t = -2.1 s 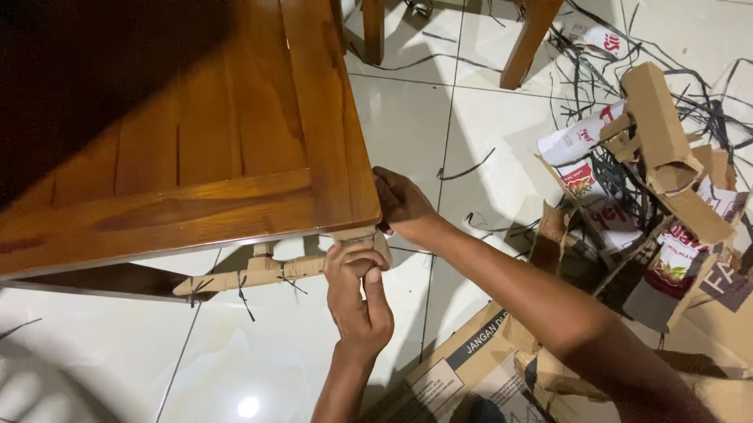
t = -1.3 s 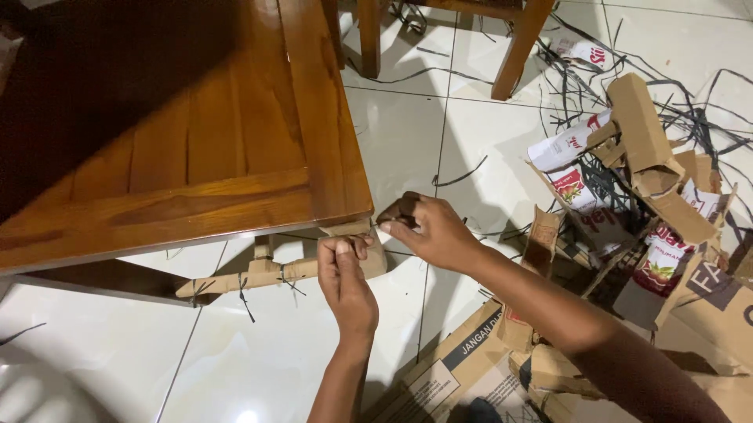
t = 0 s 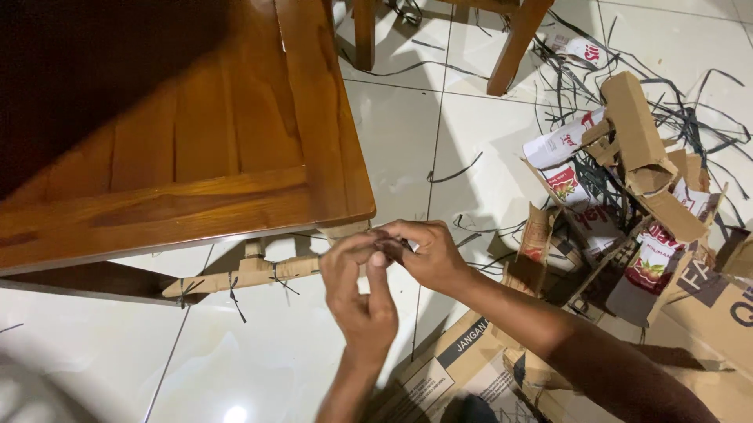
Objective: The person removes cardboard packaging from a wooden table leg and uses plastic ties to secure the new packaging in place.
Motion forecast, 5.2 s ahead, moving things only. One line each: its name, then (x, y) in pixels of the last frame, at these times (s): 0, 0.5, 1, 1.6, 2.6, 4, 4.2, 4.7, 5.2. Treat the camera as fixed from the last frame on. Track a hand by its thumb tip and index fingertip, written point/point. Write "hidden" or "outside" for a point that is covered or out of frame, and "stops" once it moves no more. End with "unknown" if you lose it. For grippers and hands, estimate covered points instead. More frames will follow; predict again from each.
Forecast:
black plastic tie: (388, 244) (372, 230) (371, 232) (372, 234) (368, 230) (369, 237) (370, 245) (355, 234) (355, 234)
left hand: (373, 255)/(386, 251) (360, 241)/(367, 235) (363, 238)/(367, 236) (362, 239)/(365, 238) (360, 241)/(363, 240) (355, 236)/(355, 239) (353, 236)/(353, 240) (409, 259)/(402, 257) (466, 296)/(466, 293)
right hand: (385, 242)/(375, 237) (379, 229)/(376, 235) (380, 235)/(378, 234) (380, 234)/(379, 229) (374, 241)/(369, 233) (389, 248)/(381, 245) (382, 261)/(381, 265) (479, 261)/(472, 253) (505, 257)/(497, 244)

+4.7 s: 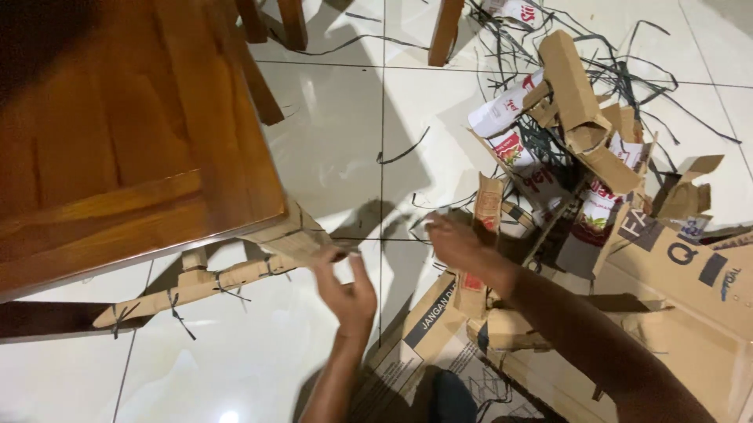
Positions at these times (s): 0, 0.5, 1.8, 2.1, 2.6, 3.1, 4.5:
black plastic tie: (438, 207) (438, 207) (365, 269) (362, 278) (423, 276) (419, 274) (406, 261)
left hand: (354, 248)/(346, 247) (420, 275)/(420, 272) (315, 268)/(315, 273) (320, 268)/(322, 273) (407, 292)/(400, 277) (398, 284)/(397, 277) (410, 277)/(406, 272)
right hand: (433, 237)/(426, 229) (460, 229)/(452, 216) (415, 273)/(418, 280) (419, 255)/(417, 254) (438, 260)/(434, 267) (432, 276)/(431, 280) (390, 240)/(391, 239)

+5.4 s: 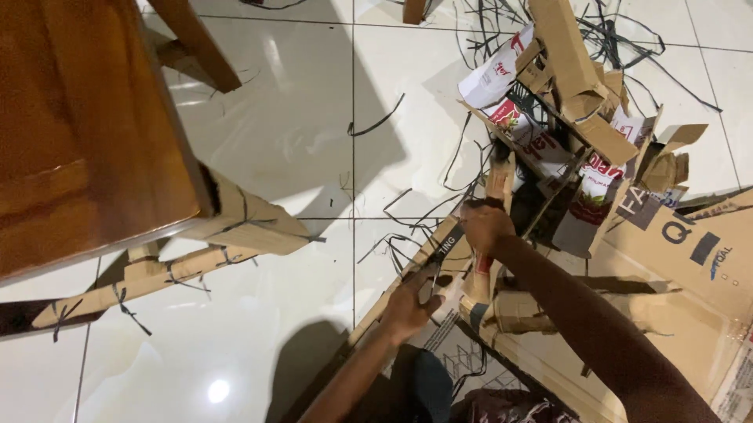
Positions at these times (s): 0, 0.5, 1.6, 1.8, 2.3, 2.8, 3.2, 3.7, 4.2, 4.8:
black plastic tie: (453, 159) (453, 159) (359, 244) (409, 290) (417, 302) stops
black plastic tie: hidden hidden hidden hidden (410, 171) (362, 224) (373, 241) (347, 199) (314, 217) (321, 219)
left hand: (443, 297)/(438, 269) (440, 297)/(439, 267) (358, 256)/(367, 254) (392, 279)/(401, 280) (424, 292)/(424, 277) (380, 250)/(369, 237) (381, 254)/(380, 257) (322, 256)/(291, 256) (294, 233)/(261, 214) (282, 241)/(231, 215)
right hand: (463, 226)/(466, 231) (447, 202)/(439, 191) (388, 305)/(392, 313) (421, 241)/(429, 249) (415, 185)/(409, 174) (367, 223)/(361, 209) (372, 236)/(373, 232) (348, 184)/(347, 189) (267, 199)/(270, 192) (286, 197)/(287, 184)

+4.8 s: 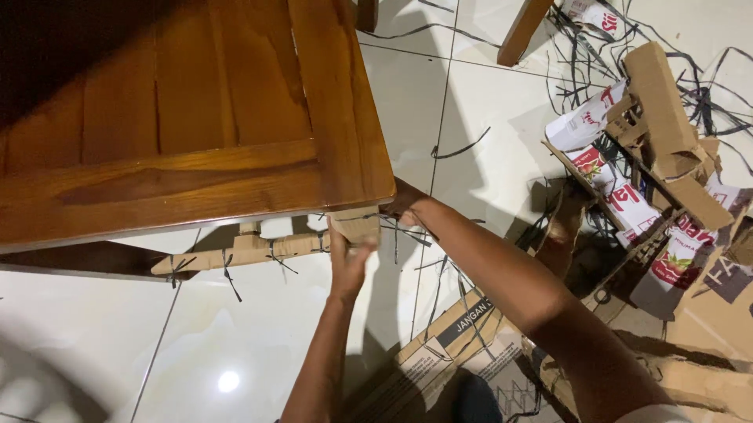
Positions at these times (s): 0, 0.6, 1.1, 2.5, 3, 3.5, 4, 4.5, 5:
black plastic tie: (394, 229) (363, 241) (381, 233) (382, 237) (382, 235) (383, 236) (384, 238) (391, 233) (384, 232)
left hand: (382, 239)/(337, 209) (314, 217)/(322, 217) (357, 240)/(359, 243) (382, 240)/(378, 240) stops
right hand: (368, 203)/(370, 192) (367, 211)/(373, 199) (395, 224)/(396, 239) (390, 242)/(385, 246) (391, 248)/(387, 249) (389, 239)/(380, 216) (377, 207)/(380, 204) (404, 234)/(399, 222) (387, 238)/(389, 237)

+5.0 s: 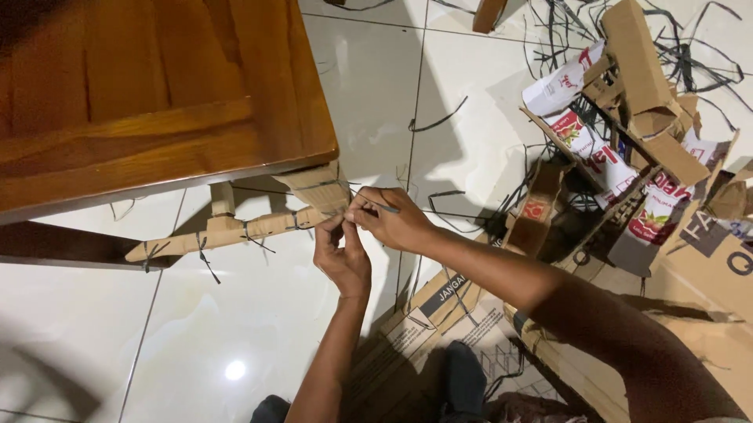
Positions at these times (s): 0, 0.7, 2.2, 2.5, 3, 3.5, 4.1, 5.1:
black plastic tie: hidden hidden hidden hidden (494, 225) (475, 234) (377, 169) (346, 222)
left hand: (344, 219)/(345, 221) (351, 214)/(350, 214) (342, 209)/(350, 217) (359, 214)/(366, 222) (487, 289)/(471, 278) (479, 246)/(475, 245) (345, 247)/(352, 247) (315, 236)/(320, 243)
right hand: (352, 214)/(354, 213) (353, 217)/(362, 218) (357, 206)/(355, 213) (366, 211)/(367, 215) (497, 235)/(497, 222) (479, 217)/(474, 224) (385, 171)/(379, 173) (365, 205)/(366, 212)

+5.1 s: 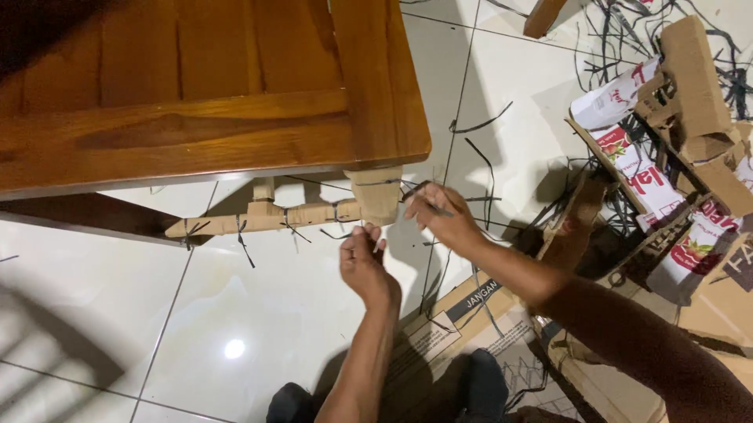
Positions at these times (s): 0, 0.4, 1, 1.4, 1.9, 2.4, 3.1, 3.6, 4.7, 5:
black plastic tie: (388, 217) (410, 211) (408, 217) (392, 215) (388, 215) (395, 215) (394, 211) (404, 218) (398, 218) (397, 218)
left hand: (357, 228)/(361, 236) (389, 212)/(393, 216) (403, 211)/(401, 215) (406, 222)/(404, 217) (399, 228)/(393, 222) (397, 220)/(392, 214) (389, 221)/(390, 230) (397, 224)/(403, 230) (388, 223)/(382, 222) (397, 224)/(383, 223)
right hand: (409, 202)/(409, 209) (418, 209)/(416, 215) (415, 232)/(414, 234) (395, 218)/(396, 218) (393, 219)/(389, 212) (398, 213)/(400, 215) (413, 220)/(411, 219) (410, 223)/(410, 220) (407, 215)/(405, 218) (406, 213)/(404, 217)

